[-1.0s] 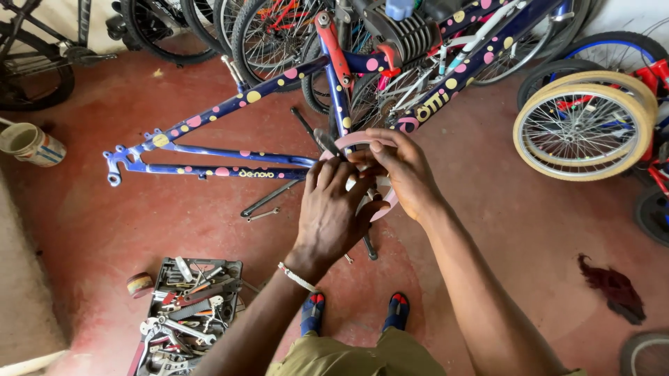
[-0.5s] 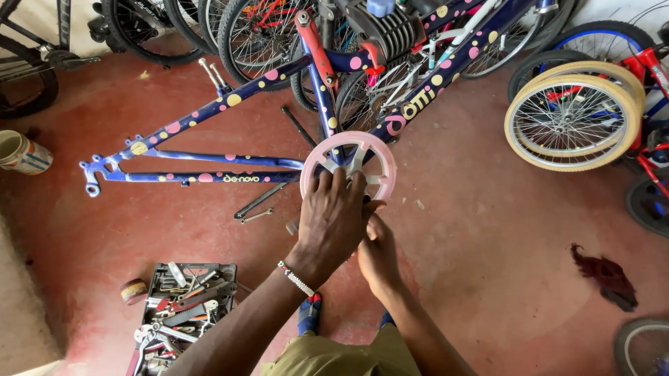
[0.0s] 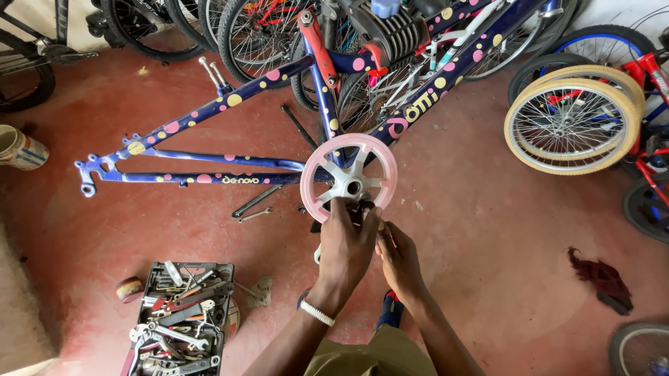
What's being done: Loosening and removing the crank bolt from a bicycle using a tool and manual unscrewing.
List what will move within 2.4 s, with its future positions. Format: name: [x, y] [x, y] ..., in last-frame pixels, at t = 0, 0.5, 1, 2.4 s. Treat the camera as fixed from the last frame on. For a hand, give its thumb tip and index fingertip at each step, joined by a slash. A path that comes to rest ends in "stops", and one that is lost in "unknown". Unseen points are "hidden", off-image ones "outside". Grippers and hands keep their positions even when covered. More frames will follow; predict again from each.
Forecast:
left hand: [379, 209]/[354, 205] [371, 220]/[352, 210] [362, 224]/[353, 219] [333, 212]/[352, 227]
right hand: [379, 225]/[372, 247] [375, 224]/[372, 238] [376, 225]/[376, 226] [378, 223]/[378, 213]

